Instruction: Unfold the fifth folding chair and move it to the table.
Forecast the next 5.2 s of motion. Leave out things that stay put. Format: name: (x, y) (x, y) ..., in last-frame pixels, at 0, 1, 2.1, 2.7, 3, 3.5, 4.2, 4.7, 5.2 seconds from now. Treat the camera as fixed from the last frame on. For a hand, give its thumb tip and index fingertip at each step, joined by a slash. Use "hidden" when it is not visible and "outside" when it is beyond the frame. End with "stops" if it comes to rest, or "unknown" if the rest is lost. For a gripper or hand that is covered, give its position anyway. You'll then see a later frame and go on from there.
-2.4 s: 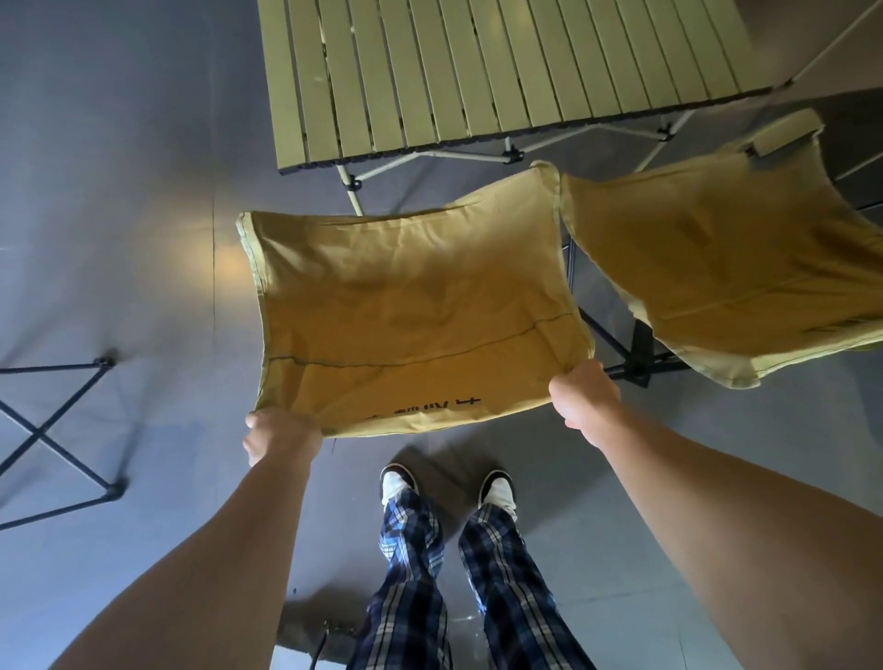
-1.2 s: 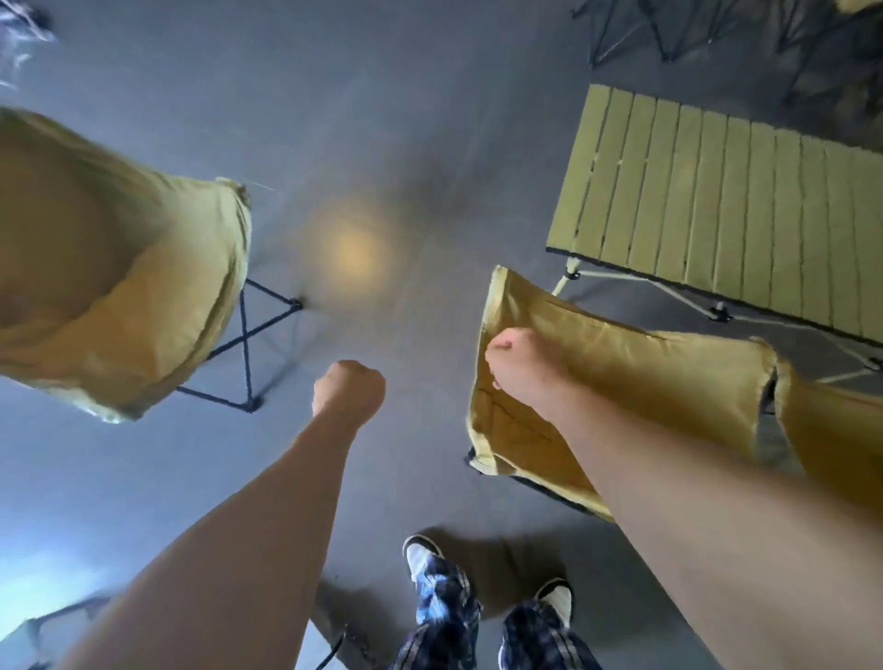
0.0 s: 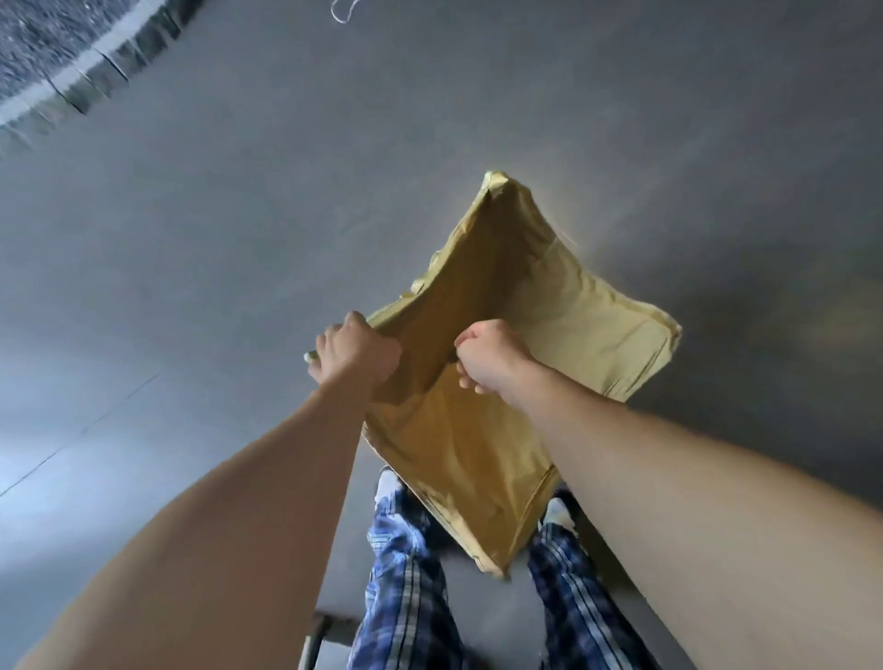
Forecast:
tan folding camp chair: (510, 359) (622, 399) (825, 405) outside outside outside (863, 404) (847, 406) (800, 380)
left hand: (382, 350)/(367, 332) (508, 474)/(510, 487) (839, 310)/(858, 309) outside outside outside outside outside outside
right hand: (469, 349)/(455, 346) (536, 439)/(533, 461) outside outside outside outside outside outside outside

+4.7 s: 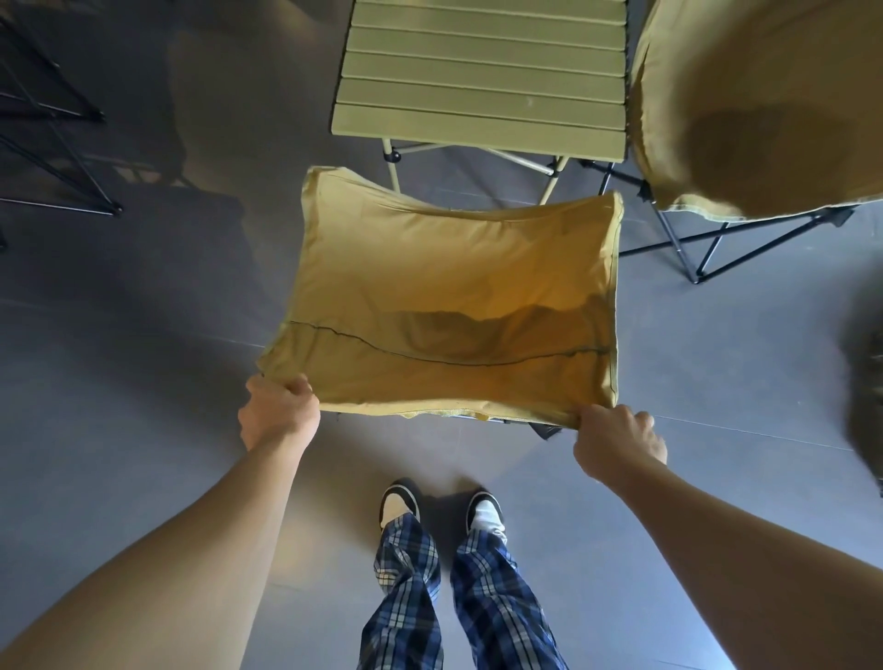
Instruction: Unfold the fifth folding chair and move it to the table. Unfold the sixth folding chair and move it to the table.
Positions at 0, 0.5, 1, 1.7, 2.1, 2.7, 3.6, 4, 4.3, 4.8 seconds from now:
tan folding camp chair: (455, 304) (341, 217) stops
tan folding camp chair: outside outside outside outside outside outside outside outside (1, 7) outside
left hand: (297, 376)/(266, 389) (153, 288)/(176, 315) outside outside outside outside outside outside outside outside
right hand: (584, 428)/(587, 424) (340, 254)/(382, 299) outside outside outside outside outside outside outside outside

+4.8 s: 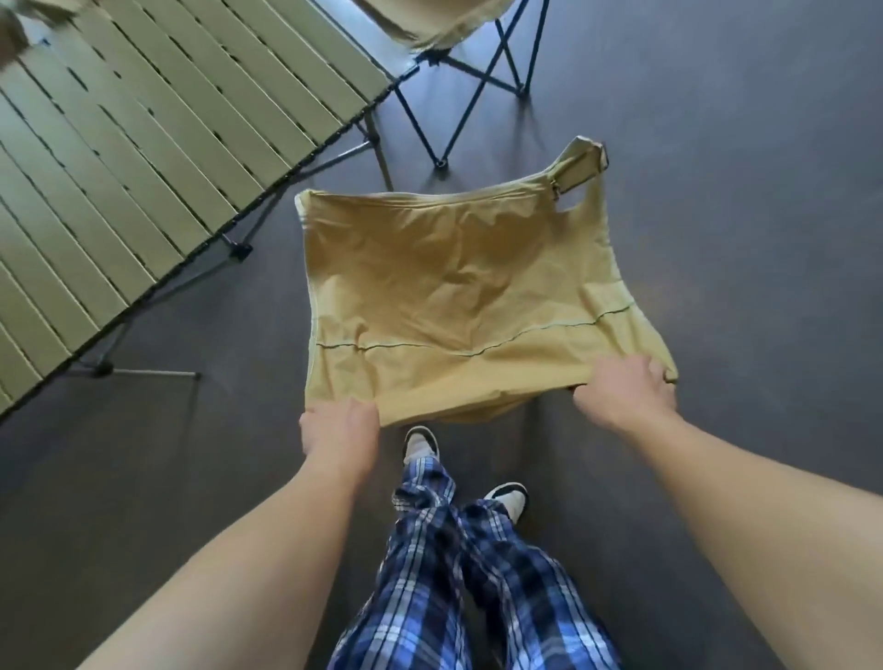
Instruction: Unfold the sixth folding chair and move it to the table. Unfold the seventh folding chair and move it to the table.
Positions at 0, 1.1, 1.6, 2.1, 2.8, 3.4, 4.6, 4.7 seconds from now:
tan folding camp chair: (469, 297) (493, 278) (487, 271) (493, 269) (508, 218) stops
left hand: (341, 429)/(353, 423) (505, 414)/(513, 404) (525, 407)/(525, 388) (532, 404)/(534, 388) (571, 629)/(549, 611) outside outside outside
right hand: (602, 392)/(606, 383) (744, 234)/(717, 248) (765, 227)/(736, 240) (779, 230)/(770, 239) (574, 492)/(568, 492) outside outside outside

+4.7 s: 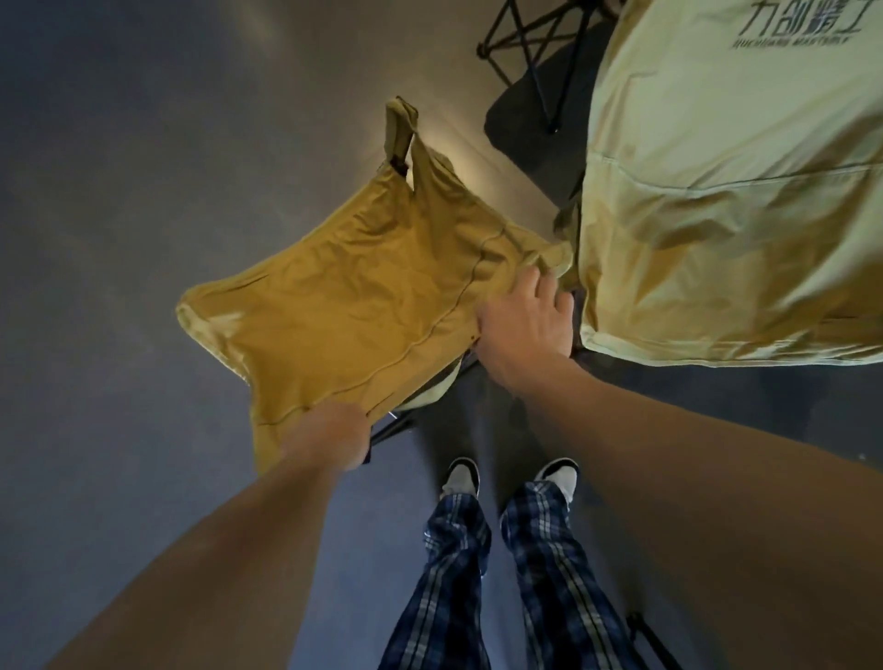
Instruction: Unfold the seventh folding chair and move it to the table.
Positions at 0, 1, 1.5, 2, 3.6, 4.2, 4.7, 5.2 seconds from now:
tan folding camp chair: (366, 304) (447, 470) (562, 624) (473, 605) hidden hidden outside outside
left hand: (344, 437)/(346, 445) (371, 604)/(346, 607) outside/(401, 658) outside/(257, 616) unknown
right hand: (496, 327)/(492, 310) (613, 573)/(599, 560) outside outside unknown

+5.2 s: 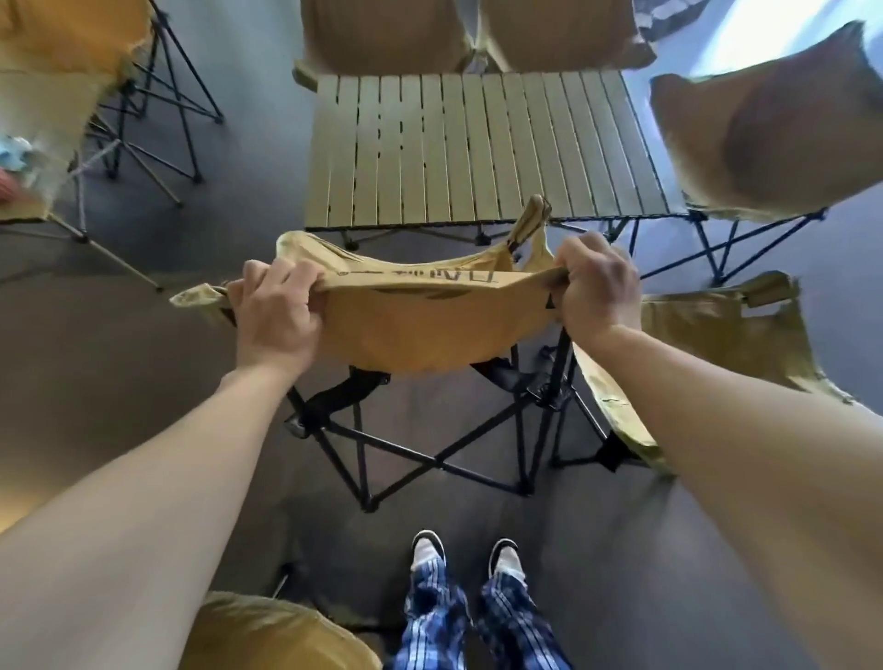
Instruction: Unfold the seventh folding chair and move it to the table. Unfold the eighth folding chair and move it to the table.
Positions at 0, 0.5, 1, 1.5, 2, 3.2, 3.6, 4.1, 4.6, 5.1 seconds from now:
tan folding camp chair: (421, 311) (432, 360) (436, 380) (427, 380) (427, 385) (441, 370) stops
tan folding camp chair with black logo: (276, 635) (276, 635) (276, 635) (276, 635) (276, 635) (276, 635) outside outside outside outside
left hand: (301, 297)/(312, 282) (364, 455)/(380, 454) (362, 485)/(382, 474) (337, 488)/(350, 482) (334, 495)/(350, 481) outside outside outside outside unknown
right hand: (575, 267)/(565, 271) (564, 442)/(552, 434) (571, 465)/(560, 467) (561, 460)/(554, 459) (564, 468)/(558, 466) outside outside outside outside outside

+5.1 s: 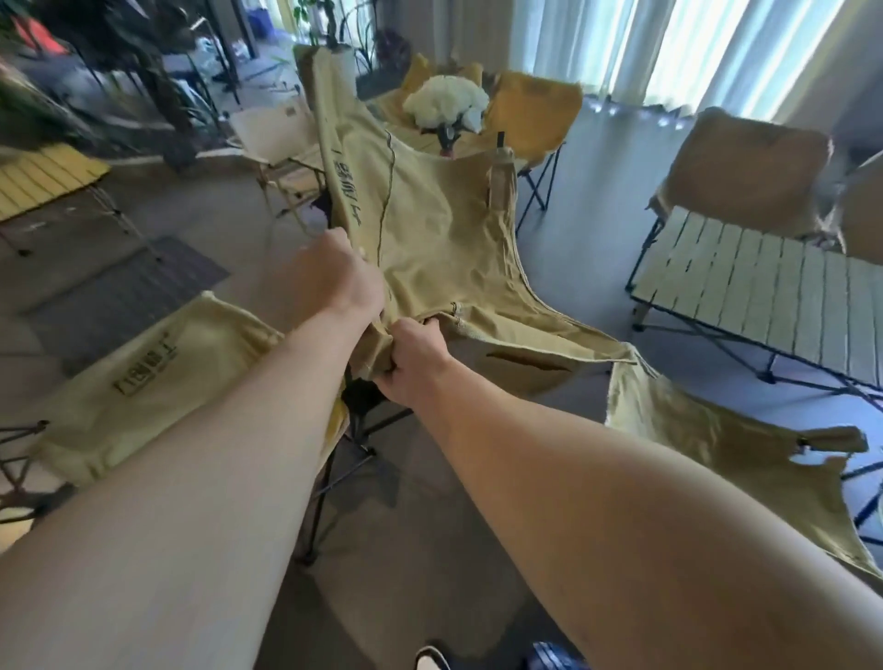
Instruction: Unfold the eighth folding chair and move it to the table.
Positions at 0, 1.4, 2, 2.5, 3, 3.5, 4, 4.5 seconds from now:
tan folding camp chair with black logo: (435, 235) (569, 216) (577, 251) (582, 258) (564, 248) stops
left hand: (356, 246)/(347, 256) (530, 142)/(529, 150) (544, 188)/(539, 195) (530, 189)/(525, 190) (516, 194)/(511, 195) (547, 167)/(551, 151) (537, 180)/(556, 163) (546, 180)/(568, 166)
right hand: (383, 333)/(402, 319) (521, 174)/(539, 187) (521, 213)/(525, 223) (519, 219)/(523, 229) (527, 239)/(529, 253) (538, 222)/(545, 238) (522, 230)/(518, 249) (529, 241)/(543, 256)

